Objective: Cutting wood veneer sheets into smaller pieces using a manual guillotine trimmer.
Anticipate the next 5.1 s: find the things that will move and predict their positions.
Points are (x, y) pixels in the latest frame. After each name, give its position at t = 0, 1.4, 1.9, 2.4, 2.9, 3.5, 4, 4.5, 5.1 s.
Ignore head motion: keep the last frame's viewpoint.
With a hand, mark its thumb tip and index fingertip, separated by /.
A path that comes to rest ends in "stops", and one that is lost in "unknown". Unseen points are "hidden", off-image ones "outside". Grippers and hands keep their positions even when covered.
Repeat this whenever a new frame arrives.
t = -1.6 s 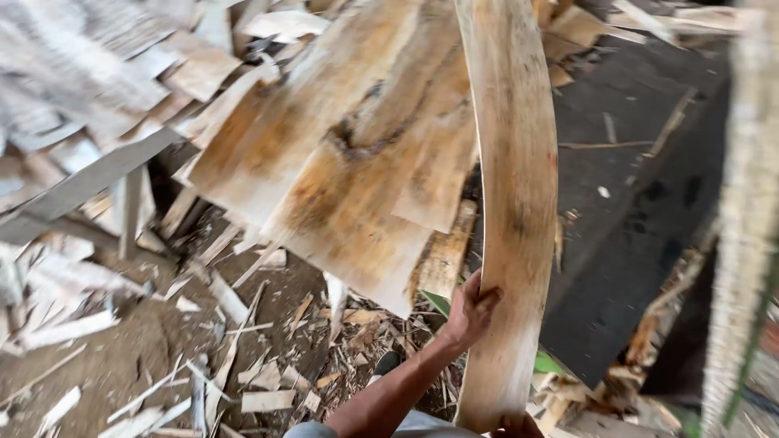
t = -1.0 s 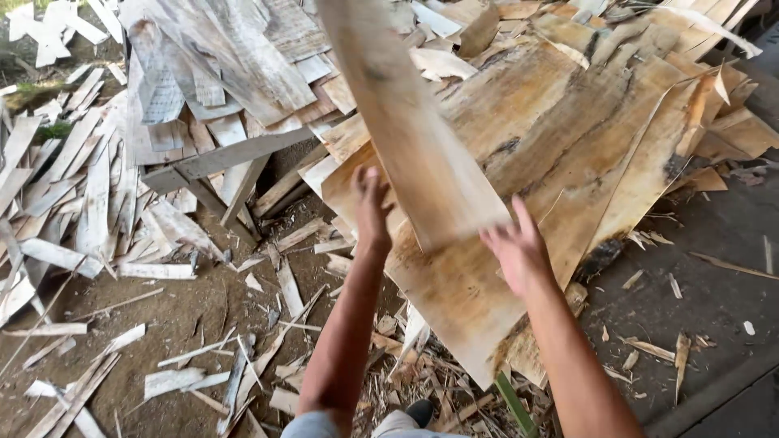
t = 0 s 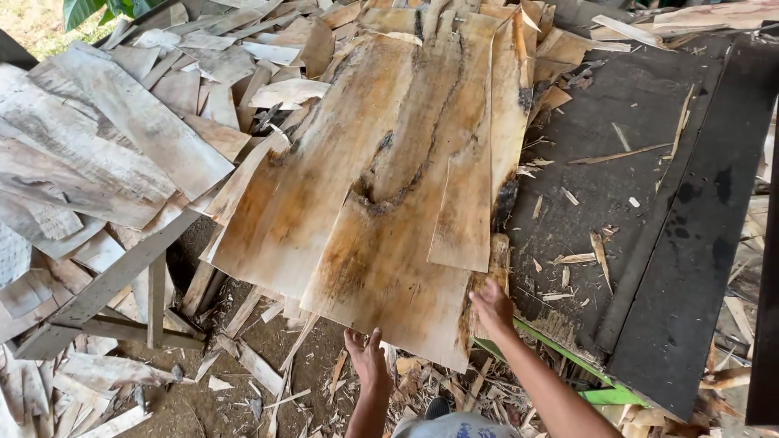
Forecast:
small tapered veneer piece: (465, 204) (504, 229) (589, 298) hidden hidden (537, 260) (629, 289) (644, 294) (648, 273)
green guillotine blade lever: hidden outside outside outside outside outside (774, 302) outside (756, 314)
left hand: (377, 331)/(345, 330) (454, 293)/(440, 283) (456, 319)/(442, 306) unknown
right hand: (471, 293)/(484, 281) (476, 298)/(478, 297) (528, 384)/(524, 381) outside outside outside outside outside outside

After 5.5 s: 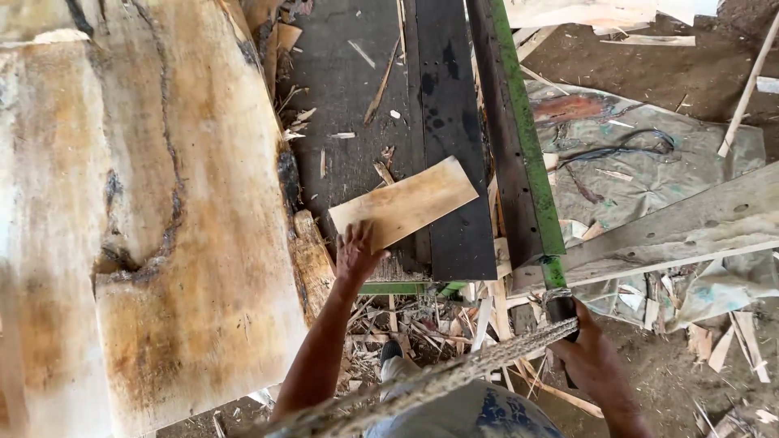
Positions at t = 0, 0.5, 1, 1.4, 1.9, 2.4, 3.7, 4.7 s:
small tapered veneer piece: (404, 203) (441, 168) (457, 180) (457, 177) (455, 175) (454, 177) (436, 219) (459, 306)
green guillotine blade lever: (521, 146) (525, 139) (516, 152) (506, 156) (506, 142) (496, 151) (540, 171) (523, 160)
left hand: (386, 248)/(374, 217) (409, 208)/(415, 215) (450, 218)/(427, 193) (450, 214)/(429, 188) (442, 214)/(423, 190) (447, 209)/(433, 191) (427, 271)/(422, 258) (446, 319)/(447, 319)
right hand: (546, 332)/(564, 299) (547, 336)/(565, 297) (534, 337)/(553, 294) (526, 332)/(545, 296) (550, 325)/(561, 286) (512, 327)/(525, 302) (537, 351)/(542, 319) (496, 323)/(491, 320)

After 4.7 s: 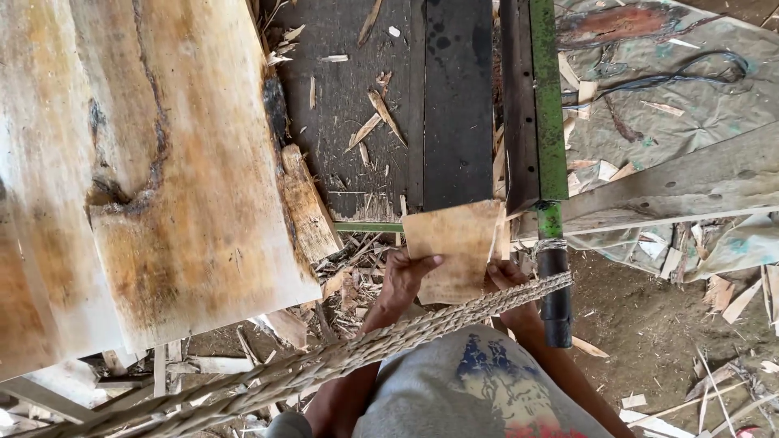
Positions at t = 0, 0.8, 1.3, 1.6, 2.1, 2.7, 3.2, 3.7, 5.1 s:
small tapered veneer piece: (455, 249) (411, 250) (386, 222) (214, 201) hidden hidden hidden hidden hidden
large notched veneer sheet: (213, 158) (213, 158) (213, 158) (213, 158) (227, 123) (246, 123) (304, 143) (312, 133) (334, 150)
veneer sheet with dark curved bark streak: hidden hidden hidden hidden hidden outside outside outside (57, 186)
left hand: (439, 260)/(440, 260) (384, 240)/(390, 237) (402, 275)/(393, 259) (240, 260)/(251, 253) (196, 269)/(141, 268) (195, 277)/(174, 272) (245, 292)/(253, 296) (224, 209)/(240, 223) (219, 213)/(241, 219)
right hand: (493, 268)/(488, 265) (461, 301)/(450, 289) unknown

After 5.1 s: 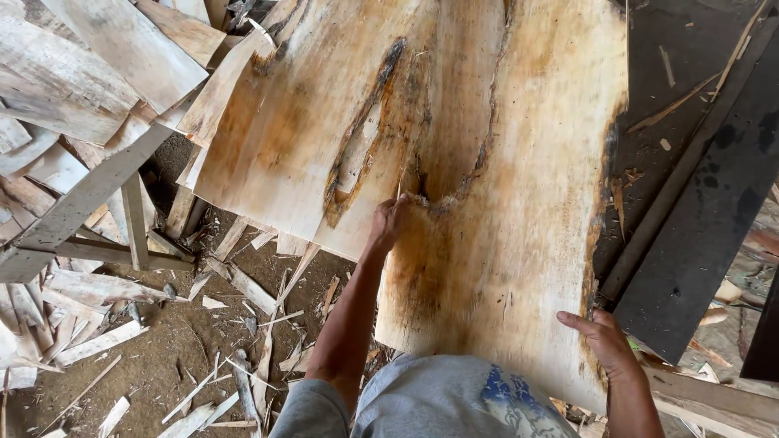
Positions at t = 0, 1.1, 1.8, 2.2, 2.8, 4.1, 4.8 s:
large notched veneer sheet: (529, 213) (536, 211) (621, 253) (630, 265) (633, 316) (724, 257) (726, 255)
veneer sheet with dark curved bark streak: (450, 128) (461, 127) (447, 146) (432, 162) (453, 145) stops
left hand: (404, 194)/(408, 209) (394, 205)/(391, 212) (384, 189)/(378, 187) (408, 191)/(399, 189) (429, 324)/(421, 310) (565, 313)/(561, 301) (563, 307)/(552, 297)
right hand: (561, 316)/(561, 315) (563, 320)/(584, 321) (601, 357)/(600, 363) (603, 373)/(603, 366) (593, 410)/(596, 404) outside outside

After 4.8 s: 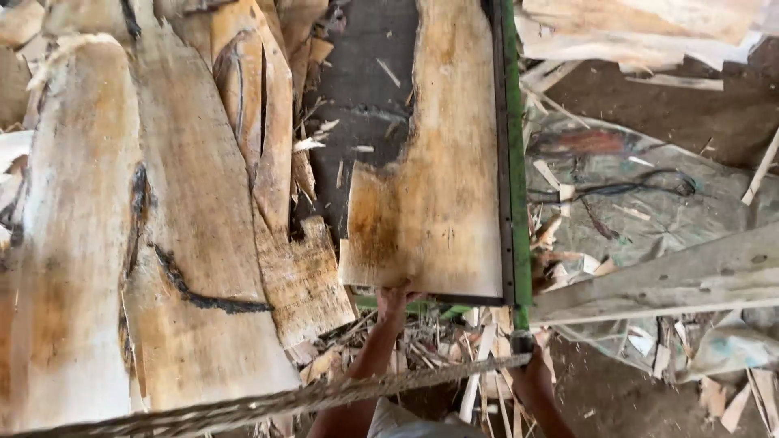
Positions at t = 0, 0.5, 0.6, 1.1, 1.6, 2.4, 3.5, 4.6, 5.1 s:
green guillotine blade lever: (514, 164) (535, 165) (534, 165) (542, 172) (542, 172) (542, 172) (542, 172) (521, 175) (499, 174)
large notched veneer sheet: (444, 176) (436, 174) (432, 178) (426, 210) (424, 231) (391, 236) (427, 216) (423, 164) (417, 162)
left hand: (409, 275)/(403, 270) (402, 277)/(400, 272) (400, 283)/(399, 278) (362, 329)/(373, 333) (382, 356)/(391, 348) (352, 323)/(364, 324) (370, 320)/(367, 317) (382, 240)/(375, 217) (385, 231)/(375, 211)
right hand: (512, 356)/(528, 341) (534, 353)/(554, 329) (533, 353)/(556, 327) (545, 354)/(534, 344) (453, 339)/(477, 318) (459, 348)/(487, 331) (530, 352)/(529, 347) (535, 348)/(552, 325) (500, 341)/(530, 315)

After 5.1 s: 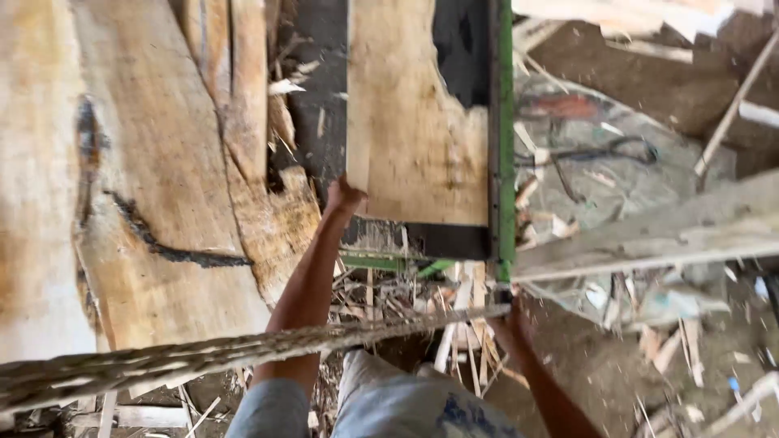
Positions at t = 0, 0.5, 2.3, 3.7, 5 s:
green guillotine blade lever: (502, 140) (533, 106) (533, 100) hidden hidden
large notched veneer sheet: (408, 122) (398, 154) (382, 233) (95, 259) outside
left hand: (372, 198)/(361, 175) (361, 256)/(359, 240) (346, 263)/(339, 241) (71, 369)/(28, 348) (69, 325)/(53, 308)
right hand: (488, 310)/(520, 286) (535, 306)/(560, 280) (460, 337)/(460, 316) (359, 247)/(351, 227) (235, 290)/(239, 259)

